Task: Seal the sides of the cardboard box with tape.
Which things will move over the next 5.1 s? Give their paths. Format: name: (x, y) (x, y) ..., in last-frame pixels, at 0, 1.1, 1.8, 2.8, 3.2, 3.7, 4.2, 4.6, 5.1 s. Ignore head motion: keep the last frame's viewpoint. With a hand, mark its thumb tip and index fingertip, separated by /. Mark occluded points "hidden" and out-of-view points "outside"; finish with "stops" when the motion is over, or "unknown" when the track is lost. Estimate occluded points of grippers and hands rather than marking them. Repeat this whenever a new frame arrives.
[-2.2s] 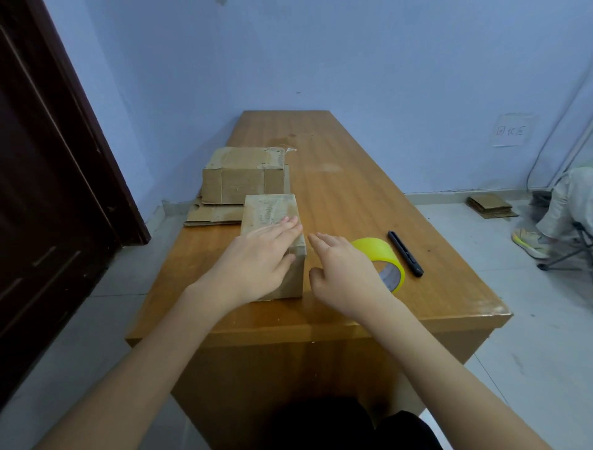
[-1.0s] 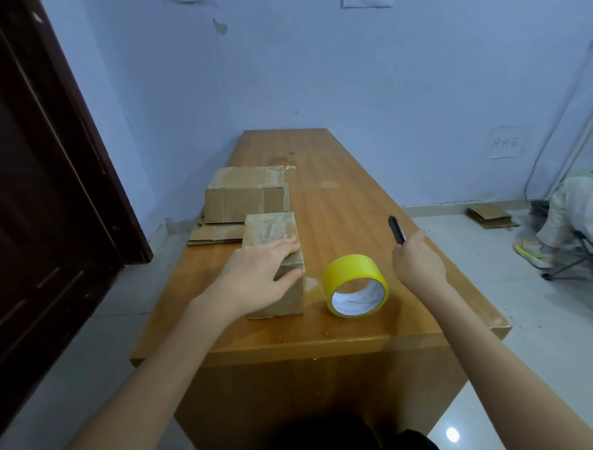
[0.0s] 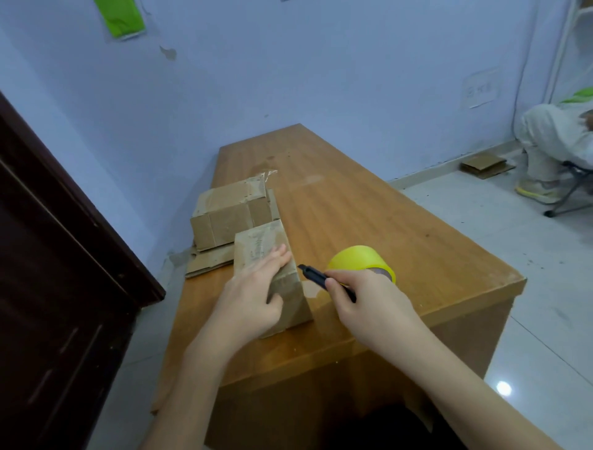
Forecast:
yellow tape roll: (361, 269) (361, 269) (361, 269) (361, 269) (365, 293) (395, 316) (369, 304) (337, 331) (337, 331)
black utility knife: (326, 282) (346, 302) (394, 231) (391, 266) (388, 289) stops
left hand: (279, 286)/(294, 240) (273, 287)/(289, 240) (283, 287)/(290, 247) (300, 277)/(289, 247) (300, 274)/(291, 245) (302, 274)/(294, 245) (295, 285)/(296, 243) (305, 286)/(299, 245) (240, 282)/(233, 258)
right hand: (326, 271)/(313, 269) (373, 283)/(340, 291) (395, 237)/(398, 228) (303, 262)/(313, 270) (312, 290)/(318, 286) (346, 278)/(355, 282) (340, 271)/(340, 272) (332, 275)/(343, 252) (281, 283)/(293, 245)

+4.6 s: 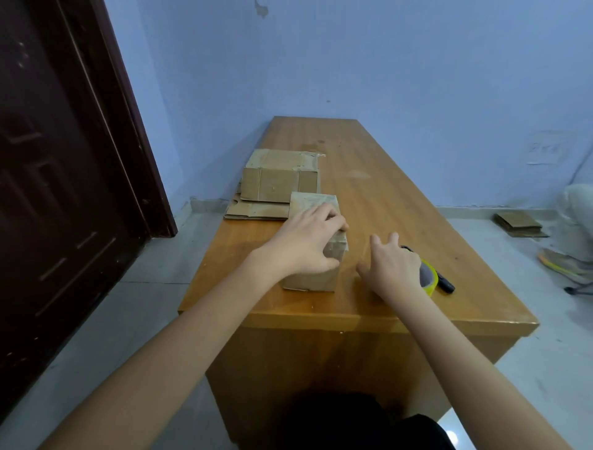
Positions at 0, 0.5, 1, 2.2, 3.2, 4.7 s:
left hand: (343, 256)/(350, 219) (297, 229)/(289, 209) (286, 263)/(292, 237) (299, 249)/(306, 244) (305, 246)/(303, 230) (291, 248)/(300, 235)
right hand: (361, 259)/(377, 243) (331, 243)/(344, 217) (352, 258)/(335, 240) (340, 242)/(336, 245) (335, 250)/(339, 239) (350, 248)/(340, 239)

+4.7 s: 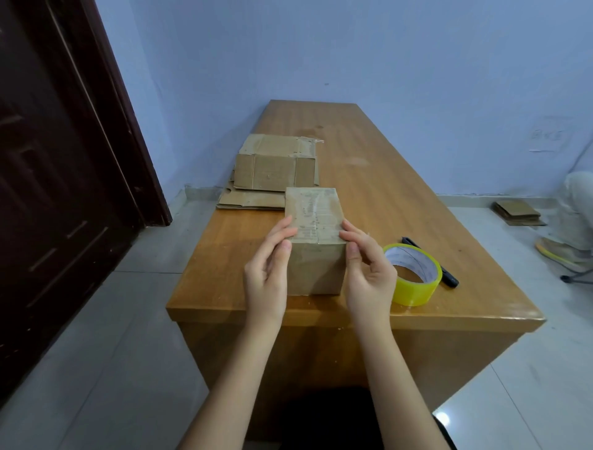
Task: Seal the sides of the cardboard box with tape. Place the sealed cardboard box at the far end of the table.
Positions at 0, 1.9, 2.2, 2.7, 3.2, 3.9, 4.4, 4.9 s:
small taped cardboard box: (315, 241) (382, 157) (386, 146) (380, 157) (377, 142) (378, 134) stops
left hand: (286, 242)/(296, 228) (366, 126)/(347, 131) (363, 165)/(344, 145) (364, 174)/(345, 162) (362, 156)/(348, 151) (350, 122)/(333, 99) (252, 146)/(238, 146) (259, 148)/(240, 144)
right hand: (349, 242)/(339, 232) (403, 152)/(417, 151) (398, 165)/(415, 149) (390, 172)/(404, 161) (390, 155)/(396, 148) (409, 133)/(412, 128) (307, 150)/(318, 159) (308, 147)/(310, 152)

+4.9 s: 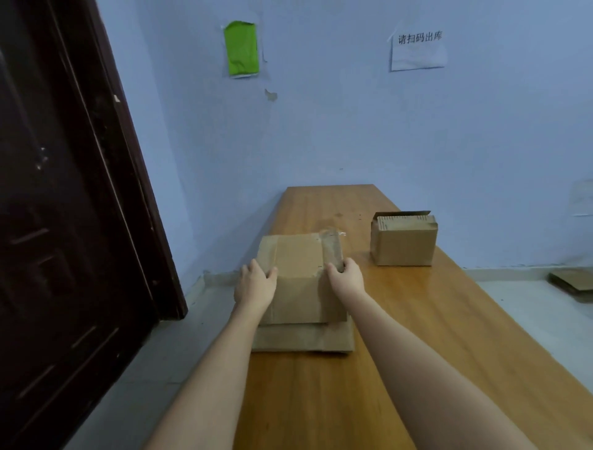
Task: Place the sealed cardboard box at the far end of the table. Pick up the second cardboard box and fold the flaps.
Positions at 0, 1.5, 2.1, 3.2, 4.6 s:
cardboard box with loose flaps: (300, 278) (343, 311) (358, 435) outside outside
left hand: (272, 265)/(250, 259) (289, 273)/(273, 273) (295, 394)/(282, 372) (241, 387)/(275, 348) (282, 390)/(284, 343)
right hand: (329, 262)/(332, 265) (406, 245)/(435, 261) (438, 338)/(378, 347) (496, 385)/(448, 336) (445, 385)/(430, 373)

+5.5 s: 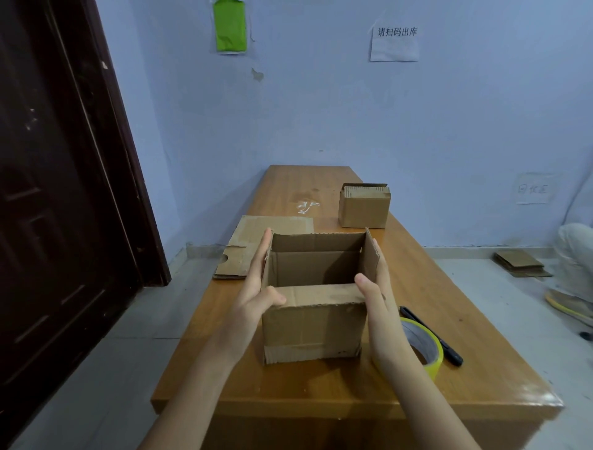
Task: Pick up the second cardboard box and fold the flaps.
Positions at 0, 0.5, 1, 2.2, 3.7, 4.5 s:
cardboard box with loose flaps: (317, 297) (318, 296) (317, 295) (306, 300) (300, 317) (316, 287)
left hand: (288, 295)/(276, 230) (279, 271)/(285, 251) (290, 272)/(291, 216) (281, 271)/(285, 259) (278, 279)/(271, 290) (278, 284)/(278, 242)
right hand: (354, 276)/(371, 240) (356, 287)/(364, 235) (361, 286)/(358, 247) (353, 285)/(337, 283) (295, 277)/(333, 276) (366, 251)/(357, 250)

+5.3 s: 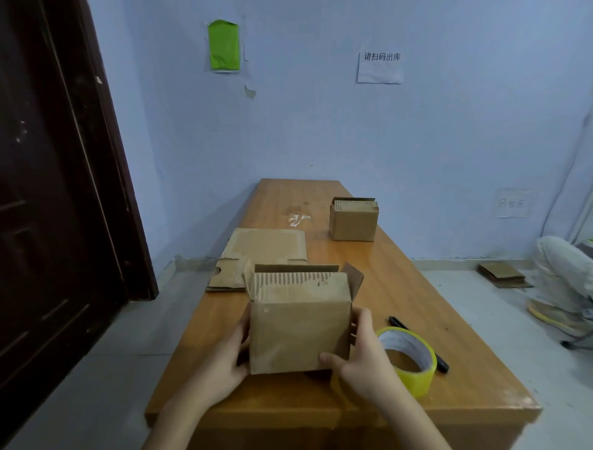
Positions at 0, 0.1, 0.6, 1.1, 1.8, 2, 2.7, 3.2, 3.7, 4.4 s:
left hand: (265, 358)/(255, 301) (263, 362)/(256, 302) (292, 357)/(263, 306) (290, 326)/(253, 283) (269, 321)/(260, 258) (271, 323)/(264, 263) (261, 299)/(283, 281) (275, 306)/(282, 278) (270, 294)/(281, 279) (266, 303)/(276, 280)
right hand: (315, 350)/(339, 309) (314, 353)/(338, 319) (321, 358)/(337, 326) (331, 289)/(327, 290) (332, 317)/(320, 285) (325, 300)/(315, 275) (340, 296)/(349, 261) (337, 302)/(342, 272) (321, 332)/(319, 302) (323, 310)/(349, 256)

